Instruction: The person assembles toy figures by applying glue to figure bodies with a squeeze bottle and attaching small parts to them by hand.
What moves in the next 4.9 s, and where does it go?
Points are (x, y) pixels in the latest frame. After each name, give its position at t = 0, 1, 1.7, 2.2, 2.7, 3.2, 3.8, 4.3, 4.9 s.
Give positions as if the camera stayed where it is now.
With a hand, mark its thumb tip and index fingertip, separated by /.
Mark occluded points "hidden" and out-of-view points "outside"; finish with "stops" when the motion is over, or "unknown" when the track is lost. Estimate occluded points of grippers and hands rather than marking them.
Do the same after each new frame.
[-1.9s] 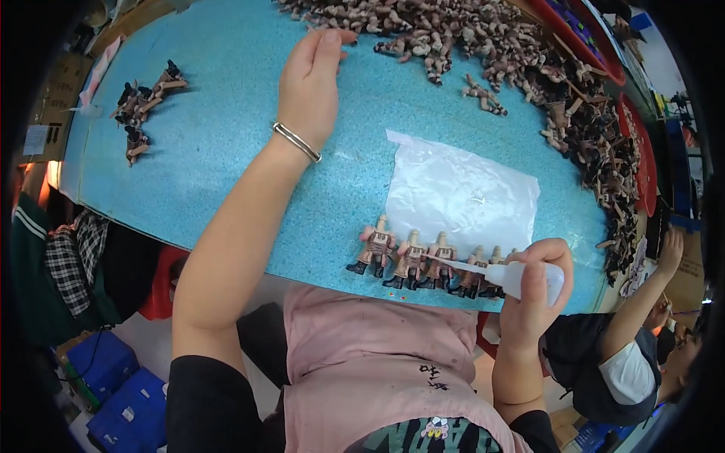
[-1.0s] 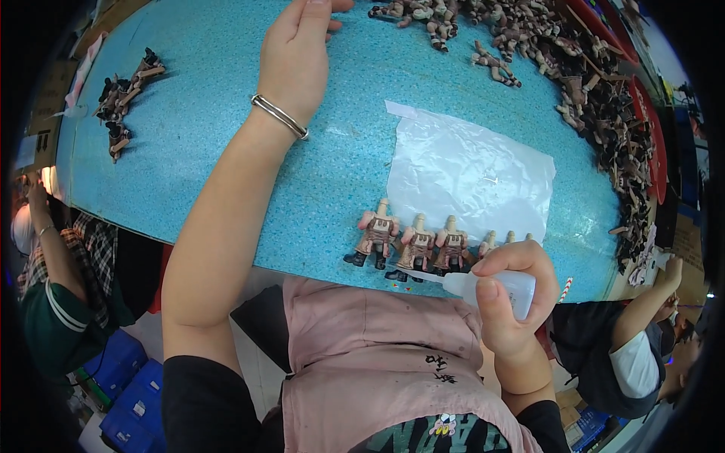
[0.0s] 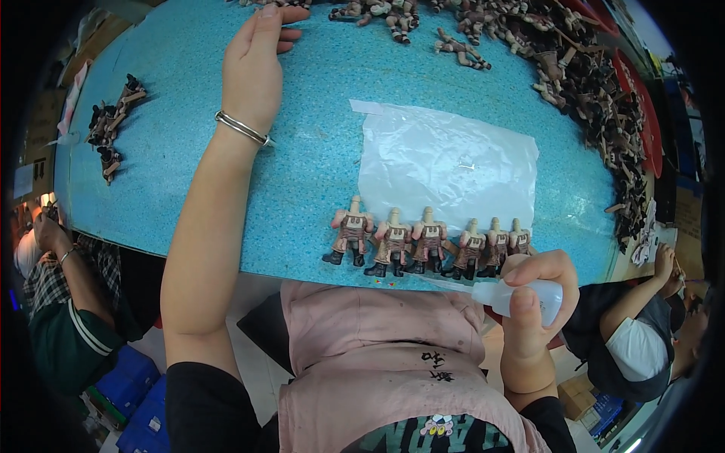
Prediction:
white glue squeeze bottle: (521, 300) (508, 296) (540, 297) (535, 294) (535, 295) (559, 307) (550, 303) (575, 308) (571, 304)
left hand: (263, 14)/(295, 12) (265, 10)/(298, 12) (261, 12)/(291, 13) (258, 12)/(288, 15) (255, 12)/(288, 15) (249, 13)/(281, 15) (248, 13)/(278, 15) (242, 17)/(271, 16) (239, 17)/(269, 16)
right hand: (506, 291)/(511, 278) (482, 288)/(494, 277) (526, 286)/(532, 277) (518, 283)/(525, 274) (516, 284)/(524, 276) (549, 296)/(554, 289) (536, 292)/(543, 285) (568, 296)/(571, 289) (563, 291)/(566, 286)

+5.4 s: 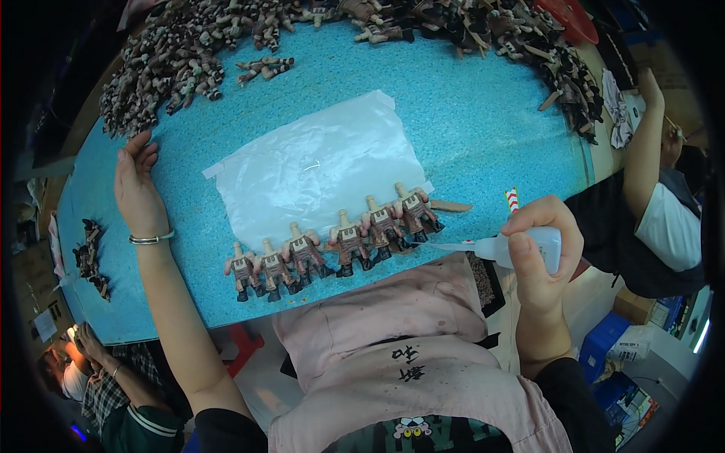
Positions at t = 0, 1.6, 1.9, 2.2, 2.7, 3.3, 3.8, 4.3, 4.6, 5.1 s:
white glue squeeze bottle: (524, 249) (529, 249) (517, 251) (515, 246) (542, 121) outside outside outside hidden hidden
small grey and pink toy part: (265, 69) (265, 69) (265, 69) (265, 69) (265, 69) (265, 69) (259, 74) (305, 63) (380, 108) (333, 156)
left hand: (121, 152)/(143, 133) (119, 153)/(143, 134) (119, 155)/(143, 136) (122, 150)/(146, 132) (143, 151)/(166, 140) (158, 130)/(178, 124) (159, 134)/(178, 129) (160, 138)/(178, 134) (150, 129)/(170, 122) (150, 135)/(169, 126)
right hand: (505, 237)/(511, 229) (508, 238)/(513, 230) (493, 240)/(499, 232) (488, 239)/(496, 229) (534, 105)/(530, 99) outside (287, 79)/(278, 69) (318, 73)/(306, 65) (392, 120)/(381, 105) (344, 157)/(332, 148)

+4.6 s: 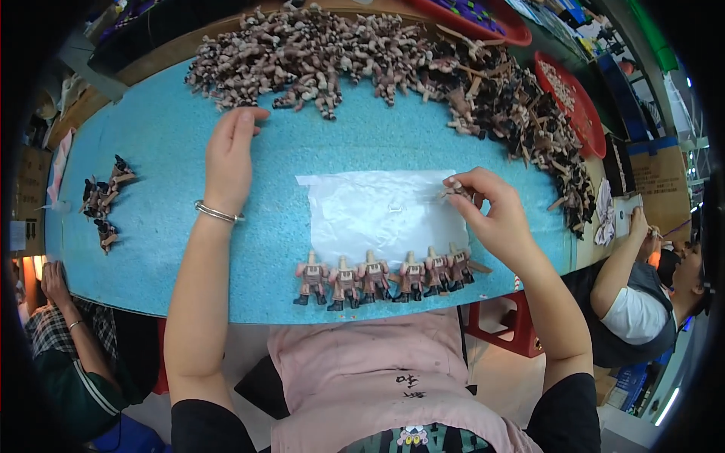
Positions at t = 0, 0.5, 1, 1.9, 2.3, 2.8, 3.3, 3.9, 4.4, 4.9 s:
headless brown toy figure body: (312, 276) (312, 276) (314, 288) (352, 344) (358, 343) (363, 347) (361, 347) (386, 347) (383, 361) (384, 357)
small grey and pink toy part: (457, 190) (416, 214) (475, 211) (381, 348) (361, 350) (362, 351) (361, 353) (366, 350) (371, 365) (379, 366)
left hand: (248, 113)/(263, 117) (247, 118)/(261, 120) (312, 307)/(315, 264) (346, 366)/(344, 321) (360, 363)/(358, 321) (363, 367)/(364, 326) (352, 351)/(355, 331) (343, 365)/(341, 345) (375, 366)/(368, 353) (384, 376)/(367, 337)
right hand: (456, 199)/(451, 186) (415, 216)/(411, 206) (477, 215)/(464, 202) (394, 357)/(382, 339) (378, 359)/(365, 340) (378, 359)/(368, 341) (374, 358)/(364, 338) (400, 346)/(384, 356) (391, 364)/(392, 367) (386, 376)/(391, 355)

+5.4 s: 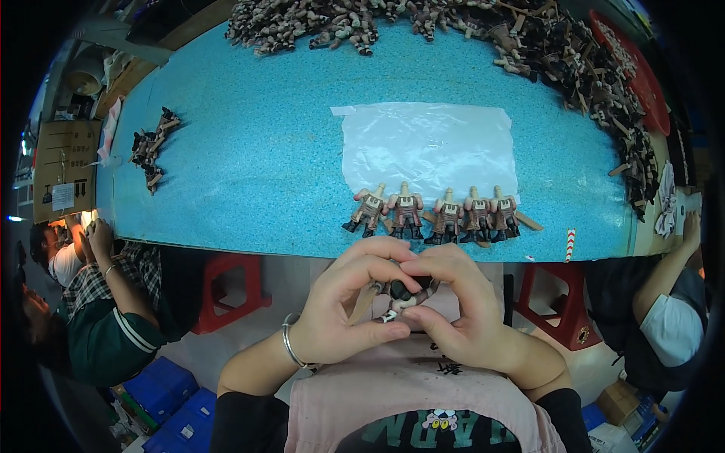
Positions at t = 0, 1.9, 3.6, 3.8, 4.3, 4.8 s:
headless brown toy figure body: (399, 292) (204, 162) (159, 144) stops
headless brown toy figure body: (370, 208) (370, 208) (361, 219) (355, 218) (363, 275) (415, 285)
small grey and pink toy part: (395, 308) (221, 169) hidden hidden hidden hidden
small grey and pink toy part: hidden hidden (485, 141) (458, 139) (487, 233) (416, 298)
left hand: (409, 335)/(412, 291) (238, 172)/(219, 156) (350, 249)/(362, 199) (343, 251)/(353, 199) (352, 298)/(345, 240) (412, 314)/(418, 258)

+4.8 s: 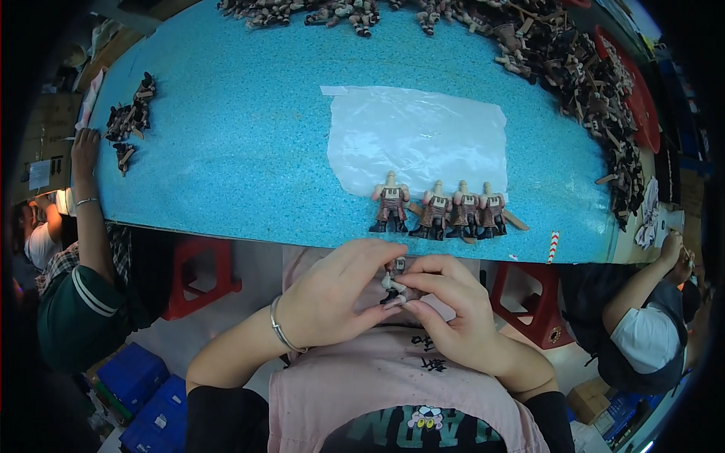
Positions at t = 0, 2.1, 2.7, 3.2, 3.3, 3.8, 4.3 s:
headless brown toy figure body: (397, 277) (435, 286) (436, 276) (424, 276) (425, 274) (421, 252) (272, 167)
small grey and pink toy part: (397, 291) (416, 283) (419, 280) (414, 292) (415, 290) (412, 272) (276, 191)
left hand: (392, 308)/(401, 250) (420, 290)/(427, 272) (426, 290)/(420, 241) (423, 323)/(437, 272) (427, 320)/(436, 272) (425, 301)/(427, 256) (298, 200)/(281, 169)
right hand: (412, 305)/(402, 280) (441, 286)/(439, 297) (423, 300)/(436, 276) (426, 298)/(441, 244) (428, 292)/(435, 245) (439, 269)/(444, 224) (434, 24)/(450, 15)

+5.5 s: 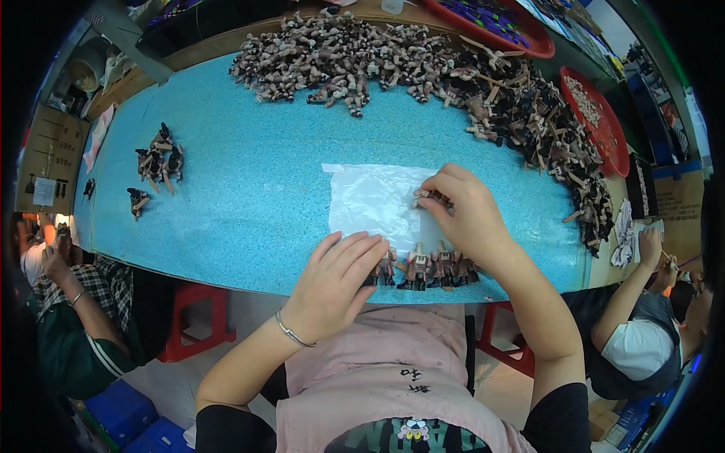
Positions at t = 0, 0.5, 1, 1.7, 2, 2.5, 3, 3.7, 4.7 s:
headless brown toy figure body: (384, 266) (350, 289) (379, 309) (382, 312) (389, 307) (400, 324) (405, 320) (404, 310) (174, 187)
small grey and pink toy part: (432, 198) (438, 276) (384, 322) (382, 323) (382, 304) (385, 326) (391, 321) (399, 325) (177, 196)
left hand: (369, 292)/(386, 244) (341, 314)/(343, 264) (376, 337)/(382, 288) (371, 320)/(378, 304) (365, 314)/(367, 295) (378, 319)/(380, 303) (399, 331)/(397, 312) (404, 347)/(407, 311) (186, 200)/(178, 180)
right hand: (424, 203)/(429, 194) (448, 272)/(430, 261) (396, 334)/(387, 311) (389, 331)/(391, 315) (412, 326)/(428, 287) (410, 326)/(402, 339) (404, 327)/(407, 324) (403, 329)/(403, 291) (432, 84)/(420, 75)

